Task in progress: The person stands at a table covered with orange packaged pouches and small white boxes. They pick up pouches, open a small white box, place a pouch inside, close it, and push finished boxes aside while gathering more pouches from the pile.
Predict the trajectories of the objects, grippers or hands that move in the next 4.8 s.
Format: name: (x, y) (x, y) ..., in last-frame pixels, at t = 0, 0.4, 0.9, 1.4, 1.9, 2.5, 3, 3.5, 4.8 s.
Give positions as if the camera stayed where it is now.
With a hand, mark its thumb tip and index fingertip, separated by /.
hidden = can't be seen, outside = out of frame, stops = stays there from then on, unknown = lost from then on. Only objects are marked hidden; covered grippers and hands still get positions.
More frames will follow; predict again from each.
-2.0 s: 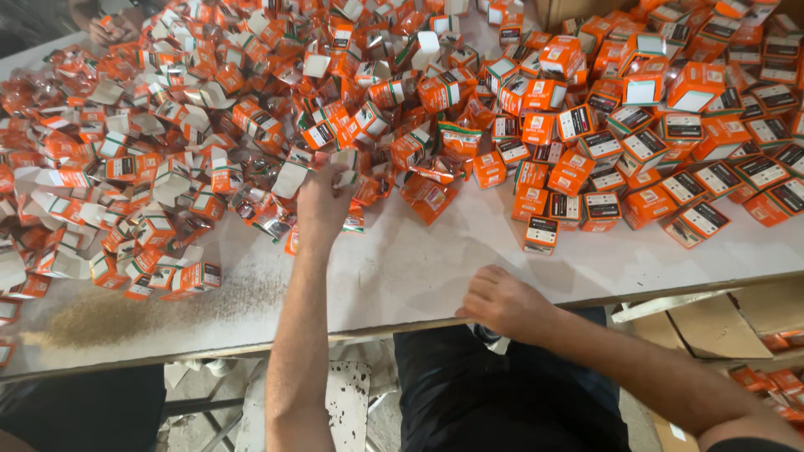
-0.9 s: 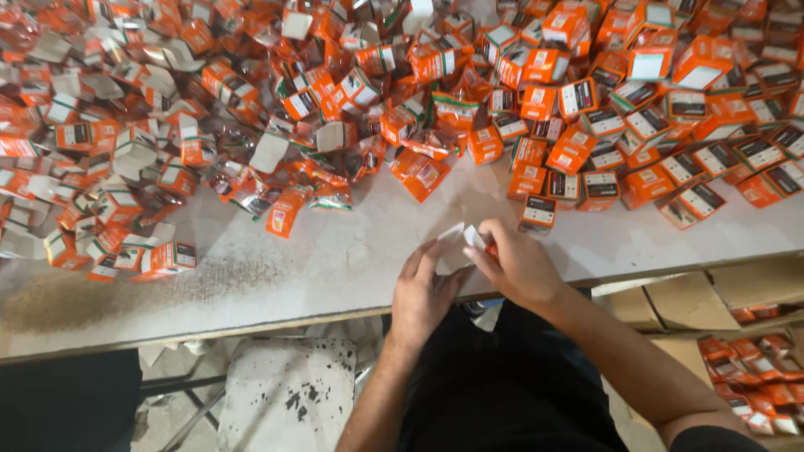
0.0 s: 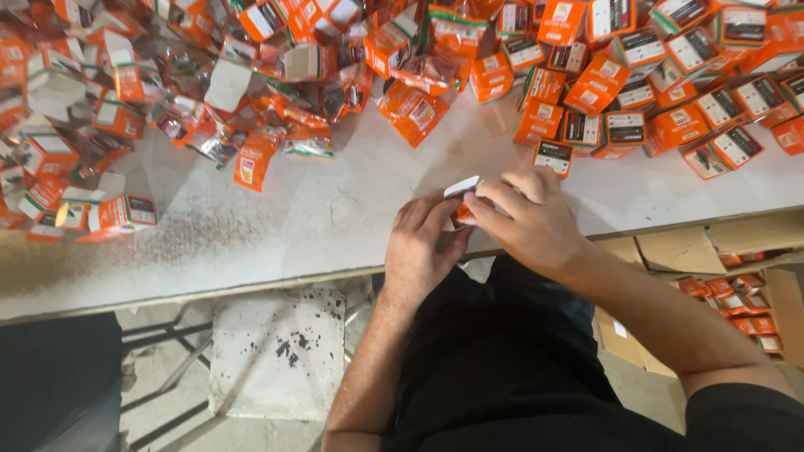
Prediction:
small orange carton with white flaps: (461, 205) (466, 201) (466, 210) (469, 217) (467, 217) (617, 164) stops
small orange carton with white flaps: (306, 63) (306, 63) (306, 63) (306, 63) (306, 63) (306, 63) (306, 63) (310, 63) (451, 196)
orange plastic pouch: (349, 90) (349, 90) (349, 90) (349, 90) (349, 90) (347, 84) (421, 190) (470, 243) (495, 216)
left hand: (469, 233)/(459, 201) (454, 242)/(457, 215) (460, 240)/(454, 225) (465, 239)/(443, 214) (460, 239)/(463, 228) (353, 95)/(339, 78) (423, 181)/(426, 174) (318, 80)/(317, 74) (448, 221)/(434, 184)
right hand: (472, 218)/(470, 198) (467, 235)/(464, 199) (470, 224)/(475, 191) (478, 231)/(475, 212) (475, 241)/(473, 225) (574, 179)/(578, 155) (426, 230)/(421, 179) (444, 227)/(433, 209) (493, 232)/(500, 184)

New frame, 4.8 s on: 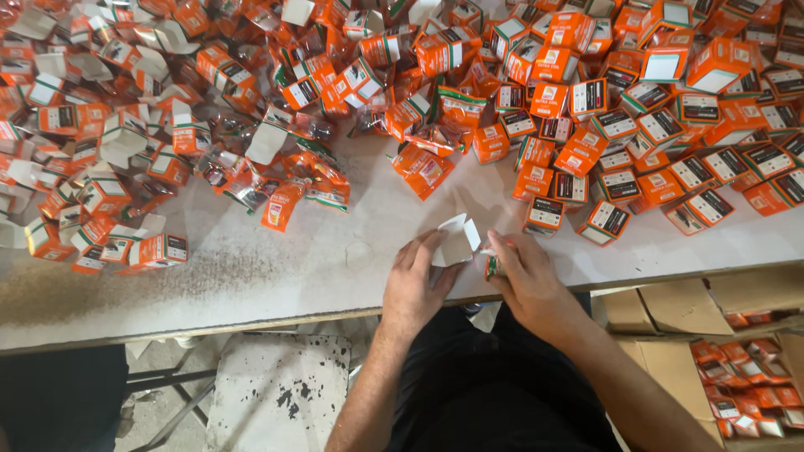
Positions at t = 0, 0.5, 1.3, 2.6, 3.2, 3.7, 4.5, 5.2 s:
small orange carton with white flaps: (455, 242) (456, 240) (460, 241) (463, 257) (462, 255) (564, 220) (564, 212) (564, 212)
orange plastic pouch: (496, 262) (457, 242) (463, 245) hidden hidden hidden hidden hidden
orange plastic pouch: (422, 169) (422, 169) (422, 169) (422, 169) (422, 169) (422, 165) (427, 250) (482, 250)
small orange carton with white flaps: (408, 113) (408, 113) (408, 113) (408, 113) (408, 113) (408, 113) (367, 125) (444, 247)
closed orange carton with black label: (544, 216) (544, 216) (544, 216) (544, 216) (544, 216) (524, 210) stops
left hand: (453, 269)/(441, 233) (463, 273)/(452, 227) (469, 274)/(458, 233) (460, 278)/(440, 255) (453, 283)/(451, 275) (433, 231)/(425, 187) (381, 169)/(375, 135) (448, 276)/(460, 242)
right hand: (496, 281)/(502, 235) (482, 268)/(463, 242) (487, 249)/(471, 233) (478, 274)/(461, 251) (476, 281)/(458, 262) (592, 242)/(581, 219) (415, 265)/(419, 237) (468, 252)/(460, 233)

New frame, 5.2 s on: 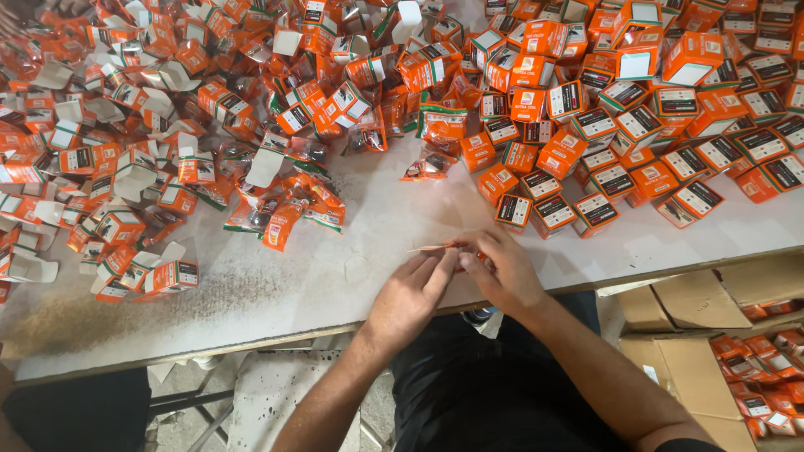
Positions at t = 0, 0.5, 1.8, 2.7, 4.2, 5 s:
orange plastic pouch: (477, 256) (485, 261) (455, 261) (464, 262) hidden hidden
small orange carton with white flaps: (440, 256) (448, 260) (452, 251) (463, 254) (467, 270) (585, 168)
orange plastic pouch: (430, 164) (430, 164) (430, 164) (430, 164) (430, 164) (445, 197)
left hand: (448, 284)/(457, 249) (428, 295)/(440, 266) (465, 283)/(446, 242) (469, 287)/(455, 255) (465, 298)/(464, 291) (443, 205)/(442, 191)
right hand: (466, 259)/(458, 241) (471, 265)/(462, 241) (489, 280)/(455, 252) (479, 286)/(475, 256) (484, 300)/(475, 282) (525, 259)/(522, 233)

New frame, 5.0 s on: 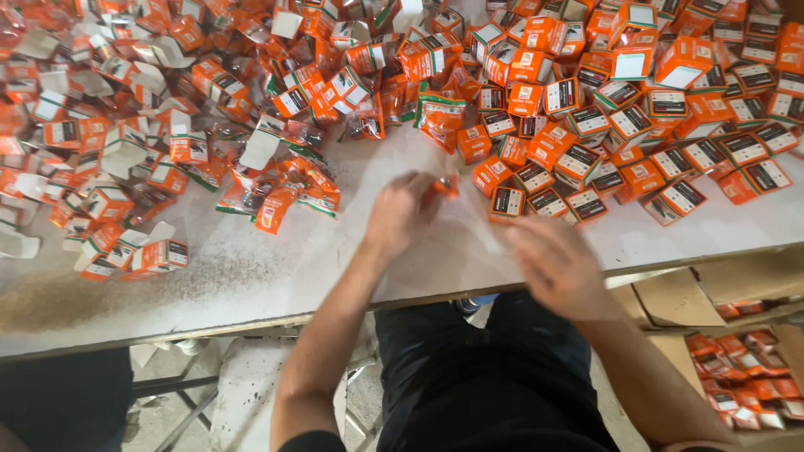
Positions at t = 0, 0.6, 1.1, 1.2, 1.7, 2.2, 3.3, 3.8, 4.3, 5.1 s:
orange plastic pouch: (440, 187) (438, 259) (447, 259) (449, 259) (458, 259) hidden (456, 266) (453, 265) (461, 258) hidden
small orange carton with white flaps: (345, 92) (337, 86) (410, 216) (430, 240) (449, 270) (456, 264) (452, 257) (451, 255) (456, 252) (461, 269)
left hand: (437, 196)/(436, 183) (359, 93)/(354, 57) (411, 245)/(389, 191) (437, 268)/(419, 232) (443, 297)/(444, 272) (462, 282)/(444, 265) (459, 289)/(454, 244) (461, 282)/(448, 245) (456, 281)/(456, 255) (454, 286)/(435, 270)
right hand: (515, 251)/(513, 225) (440, 285)/(422, 264) (471, 260)/(450, 244) (470, 261)/(456, 238) (465, 267)/(455, 254) (470, 243)/(474, 240) (466, 279)/(459, 252) (457, 264)/(461, 251) (469, 270)/(472, 239) (467, 289)/(462, 263)

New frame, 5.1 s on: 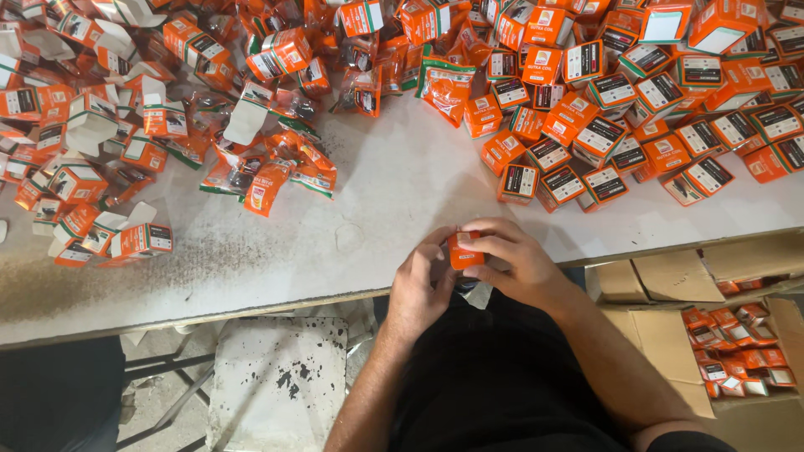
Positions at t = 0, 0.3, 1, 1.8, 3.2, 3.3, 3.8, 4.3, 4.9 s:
small orange carton with white flaps: (466, 251) (462, 248) (511, 202) (574, 152) stops
orange plastic pouch: (309, 166) (309, 166) (309, 166) (451, 234) hidden hidden (492, 248) (448, 248) (453, 232)
small orange carton with white flaps: (280, 54) (280, 54) (280, 54) (280, 44) (436, 228) (432, 228) (440, 237) (442, 235) (453, 236)
left hand: (457, 266)/(438, 251) (462, 268)/(446, 245) (385, 226)/(369, 199) (305, 27)/outside (438, 273)/(421, 251) (450, 264)/(425, 243) (451, 261)/(437, 216) (446, 269)/(446, 224) (446, 271)/(438, 234)
right hand: (471, 270)/(466, 244) (468, 260)/(464, 246) (517, 225)/(512, 214) (424, 260)/(431, 223) (453, 231)/(460, 230) (449, 227)/(458, 227) (488, 260)/(500, 231) (454, 256)/(444, 231) (457, 267)/(451, 234)

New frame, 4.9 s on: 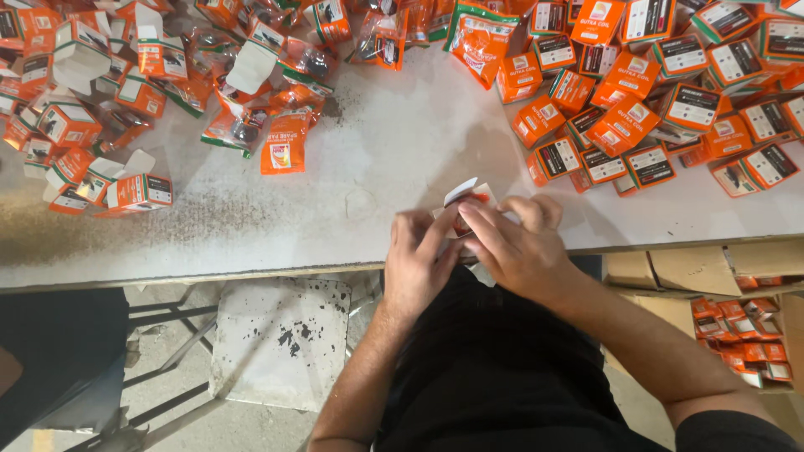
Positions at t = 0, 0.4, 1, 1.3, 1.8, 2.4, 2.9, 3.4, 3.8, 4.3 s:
small orange carton with white flaps: (469, 210) (466, 203) (458, 205) (466, 214) (467, 225) (460, 225) (691, 48) (725, 15) stops
orange plastic pouch: (285, 147) (285, 147) (285, 147) (285, 147) (285, 147) (285, 147) (297, 120) (421, 186) (439, 176) (458, 182)
small orange carton with white flaps: (254, 65) (254, 65) (254, 65) (254, 65) (254, 65) (254, 65) (254, 65) (254, 65) (257, 44) (226, 10)
left hand: (457, 245)/(452, 206) (456, 241)/(461, 215) (460, 240)/(456, 217) (462, 245)/(456, 224) (465, 246)/(441, 218) (452, 251)/(457, 241) (327, 163)/(285, 129) (340, 111)/(348, 95) (282, 49)/(278, 47) (243, 42)/(243, 9)
right hand: (471, 242)/(468, 208) (492, 222)/(500, 188) (471, 236)/(463, 202) (472, 218)/(481, 184) (473, 239)/(465, 219) (483, 251)/(463, 236) (703, 87)/(713, 66) (403, 223)/(405, 170) (403, 200)/(424, 180) (444, 192)/(447, 159)

